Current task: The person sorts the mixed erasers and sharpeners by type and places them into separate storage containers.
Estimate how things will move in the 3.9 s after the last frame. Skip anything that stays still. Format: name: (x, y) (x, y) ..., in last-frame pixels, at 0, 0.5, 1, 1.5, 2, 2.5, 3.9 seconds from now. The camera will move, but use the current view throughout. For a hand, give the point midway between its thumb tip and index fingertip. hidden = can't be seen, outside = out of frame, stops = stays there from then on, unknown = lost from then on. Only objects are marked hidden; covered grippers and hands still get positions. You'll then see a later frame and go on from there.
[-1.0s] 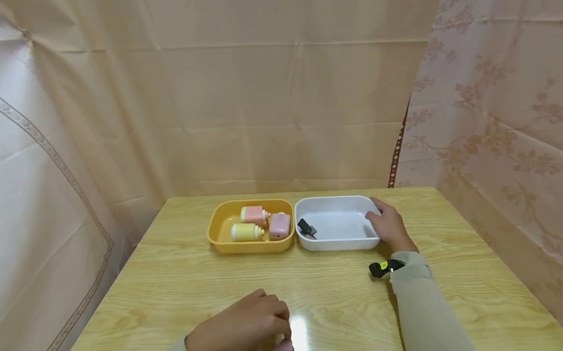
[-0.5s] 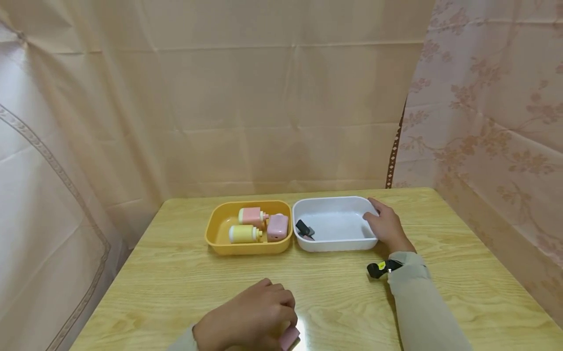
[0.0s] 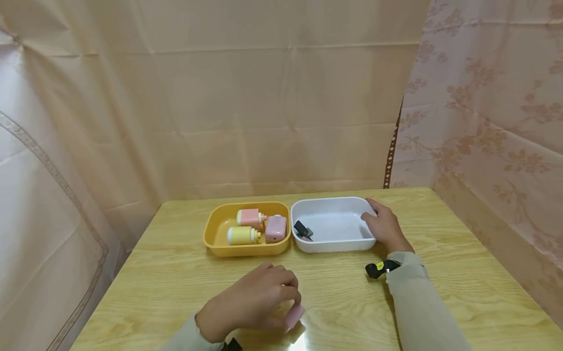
pink eraser: (294, 316) (301, 291) (307, 266) (310, 249) (318, 233) (317, 222) hidden
left hand: (295, 311) (302, 287) (307, 264) (310, 248) (316, 233) (316, 224) unknown

